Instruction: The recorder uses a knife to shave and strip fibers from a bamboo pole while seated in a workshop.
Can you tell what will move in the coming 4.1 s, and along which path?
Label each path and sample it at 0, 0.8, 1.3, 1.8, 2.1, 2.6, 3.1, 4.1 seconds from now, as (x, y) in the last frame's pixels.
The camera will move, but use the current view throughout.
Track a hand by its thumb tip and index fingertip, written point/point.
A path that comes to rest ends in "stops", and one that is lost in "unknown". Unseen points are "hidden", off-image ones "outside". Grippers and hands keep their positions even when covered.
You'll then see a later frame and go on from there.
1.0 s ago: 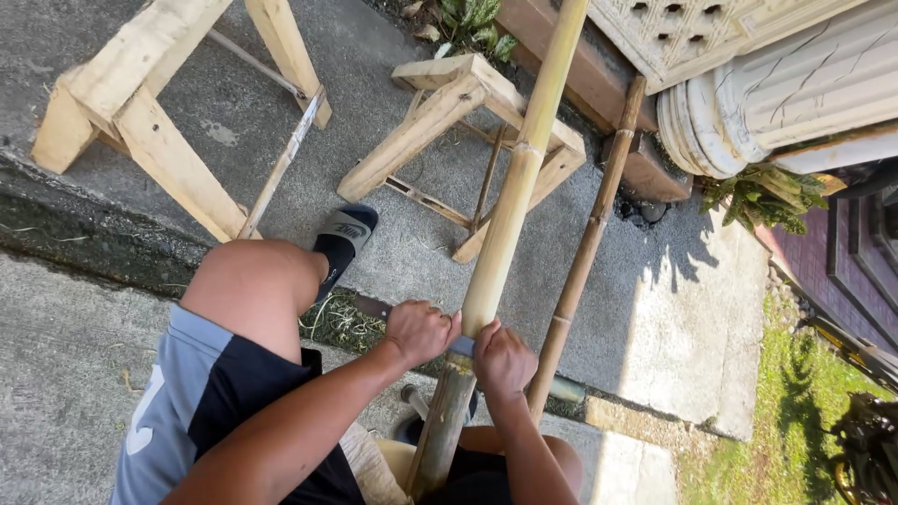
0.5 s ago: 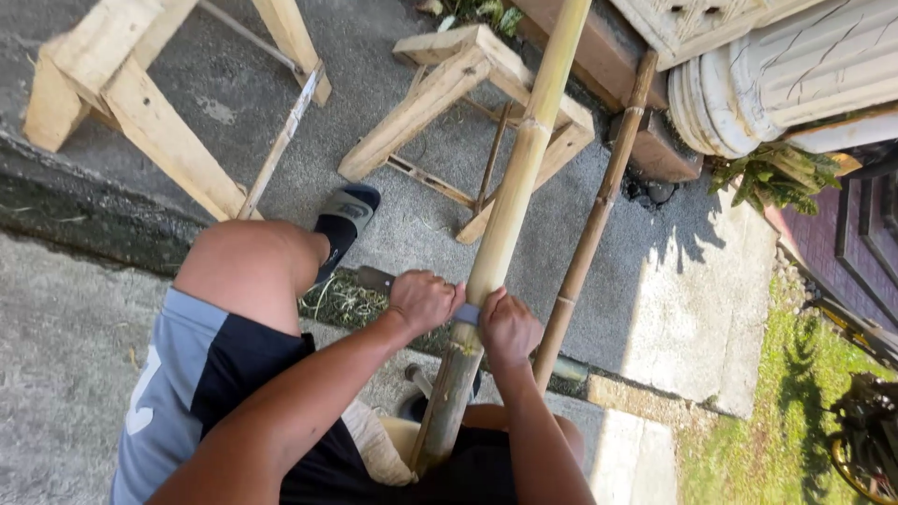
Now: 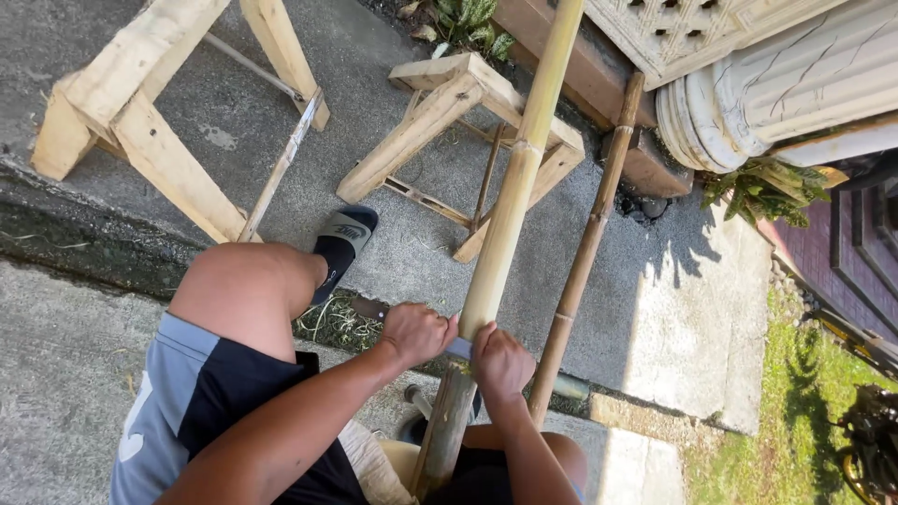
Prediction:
knife with dark wooden handle: (435, 337) (438, 338) (483, 173) (483, 176) (482, 172) (486, 168) (482, 196) (465, 226)
left hand: (457, 308)/(432, 333) (462, 319)/(434, 343) (503, 155)/(474, 184) (503, 153)/(478, 181) (504, 149)/(476, 181) (507, 149)/(477, 180) (508, 167)/(479, 194) (485, 206)/(455, 233)
right hand: (492, 317)/(488, 348) (496, 320)/(492, 346) (536, 154)/(532, 184) (535, 152)/(533, 181) (536, 149)/(533, 182) (541, 145)/(536, 176) (537, 175)/(532, 207) (518, 209)/(513, 241)

